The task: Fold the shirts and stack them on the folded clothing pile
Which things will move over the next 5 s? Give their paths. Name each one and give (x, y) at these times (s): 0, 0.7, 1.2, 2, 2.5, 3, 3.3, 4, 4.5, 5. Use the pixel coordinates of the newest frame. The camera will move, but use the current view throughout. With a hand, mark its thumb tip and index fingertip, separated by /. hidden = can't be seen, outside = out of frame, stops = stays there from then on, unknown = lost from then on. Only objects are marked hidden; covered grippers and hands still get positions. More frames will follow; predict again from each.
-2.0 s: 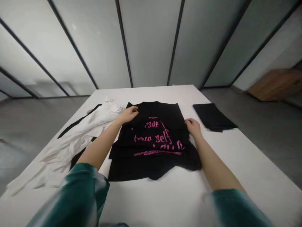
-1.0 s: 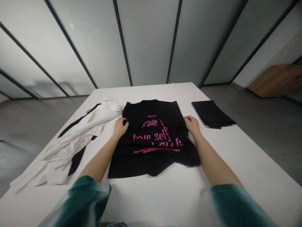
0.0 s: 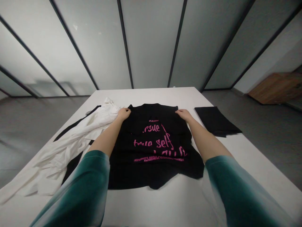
black T-shirt with pink lettering: (154, 143) (155, 136) (155, 138) (156, 142) (159, 141) (156, 119) (156, 122) (156, 142) stops
left hand: (130, 111)/(131, 111) (130, 123)/(125, 116) (124, 156)/(124, 148) (113, 167)/(116, 157) (96, 131)/(107, 121) (126, 130)/(122, 124) (124, 136)/(125, 129) (123, 128)/(119, 125) (116, 126)/(113, 123) (116, 120)/(117, 120)
right hand: (176, 112)/(176, 113) (183, 121)/(185, 117) (190, 156)/(191, 150) (212, 169)/(210, 161) (237, 129)/(228, 122) (185, 129)/(189, 122) (189, 135)/(190, 133) (184, 136)/(185, 127) (196, 127)/(195, 123) (192, 118)/(189, 118)

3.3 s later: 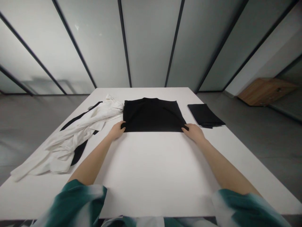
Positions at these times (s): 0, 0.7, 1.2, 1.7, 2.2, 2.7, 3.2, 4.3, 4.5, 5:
black T-shirt with pink lettering: (153, 116) (153, 134) (154, 135) (154, 135) (153, 130) (153, 128) (153, 127) (152, 129) (151, 128) (155, 129)
left hand: (125, 128)/(126, 122) (123, 121)/(120, 119) (118, 119)/(115, 117) (118, 113)/(119, 114) (125, 116)/(122, 110) (119, 140)/(115, 142) (121, 139)/(118, 126) (125, 139)/(123, 130) (125, 135)/(124, 131) (150, 112)/(149, 107)
right hand: (182, 128)/(184, 126) (178, 128)/(179, 120) (188, 121)/(188, 118) (185, 112)/(183, 113) (176, 117)/(179, 111) (192, 136)/(195, 140) (192, 137)/(193, 134) (179, 137)/(181, 130) (180, 137)/(181, 130) (162, 149)/(159, 144)

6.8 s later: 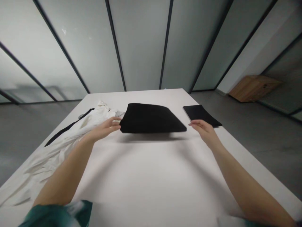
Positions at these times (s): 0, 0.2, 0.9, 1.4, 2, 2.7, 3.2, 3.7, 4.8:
black T-shirt with pink lettering: (151, 120) (151, 129) (152, 129) (152, 129) (152, 129) (152, 129) (153, 129) (153, 128) (136, 128)
left hand: (121, 125)/(121, 120) (121, 129)/(119, 125) (130, 130)/(130, 127) (130, 130)/(130, 127) (130, 130)/(130, 127) (130, 130)/(130, 127) (141, 131)/(143, 127) (150, 118)/(151, 118) (130, 132)/(127, 121)
right hand: (191, 124)/(191, 122) (187, 127)/(187, 127) (175, 129)/(173, 128) (175, 128)/(173, 128) (175, 128)/(173, 127) (173, 129)/(175, 128) (174, 128)/(175, 128) (174, 127)/(175, 128) (140, 137)/(138, 131)

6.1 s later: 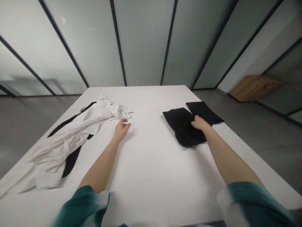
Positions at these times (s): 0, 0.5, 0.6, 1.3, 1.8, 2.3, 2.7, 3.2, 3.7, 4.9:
black T-shirt with pink lettering: (185, 126) (187, 122) (190, 116) (203, 109) (205, 111) stops
white short-sleeved T-shirt: (93, 120) (93, 120) (93, 120) (93, 120) (93, 120) (93, 120) (93, 120) (96, 121) (100, 124) (149, 139)
left hand: (129, 124)/(127, 120) (129, 125)/(128, 122) (129, 125)/(128, 122) (130, 125)/(128, 123) (130, 125)/(130, 125) (131, 126)/(131, 125) (129, 127)/(125, 119) (130, 125)/(126, 125) (127, 126)/(124, 124) (160, 133)/(159, 127)
right hand: (192, 123)/(191, 120) (190, 112)/(194, 108) (193, 107)/(198, 104) (200, 112)/(202, 111) (171, 122)/(170, 118) (171, 124)/(169, 121) (171, 125)/(169, 122) (171, 125)/(169, 121) (170, 125)/(169, 122) (169, 121)/(169, 122)

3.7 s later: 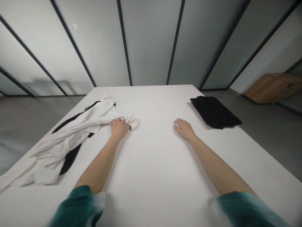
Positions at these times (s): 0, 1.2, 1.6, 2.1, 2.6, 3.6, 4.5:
white short-sleeved T-shirt: (102, 122) (151, 140) (156, 137) (153, 131) (152, 130) (150, 136) (159, 127)
left hand: (128, 125)/(126, 123) (163, 134)/(162, 128) (164, 125)/(161, 117) (148, 118)/(148, 111) (146, 112)/(148, 113) (150, 114)/(155, 122) (147, 112)/(142, 111)
right hand: (175, 126)/(173, 122) (173, 121)/(173, 123) (177, 121)/(170, 119) (181, 115)/(179, 117) (165, 120)/(163, 116) (154, 127)/(154, 120) (182, 116)/(183, 116)

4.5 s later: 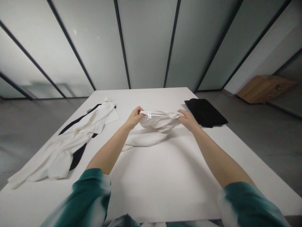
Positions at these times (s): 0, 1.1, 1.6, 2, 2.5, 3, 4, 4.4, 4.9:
white short-sleeved T-shirt: (156, 127) (156, 129) (155, 129) (156, 128) (161, 112) (162, 108) (155, 129) (155, 127) (157, 131)
left hand: (145, 115)/(141, 113) (141, 120)/(152, 115) (138, 120)/(146, 123) (140, 117)/(139, 114) (134, 94)/(138, 95) (121, 74)/(122, 73) (147, 128)/(142, 124) (154, 128)/(152, 119) (128, 124)/(129, 122)
right hand: (176, 117)/(177, 118) (176, 117)/(177, 116) (182, 114)/(179, 115) (177, 119)/(177, 118) (187, 93)/(184, 96) (192, 75)/(190, 74) (161, 145)/(162, 144) (158, 131)/(157, 126) (179, 134)/(179, 136)

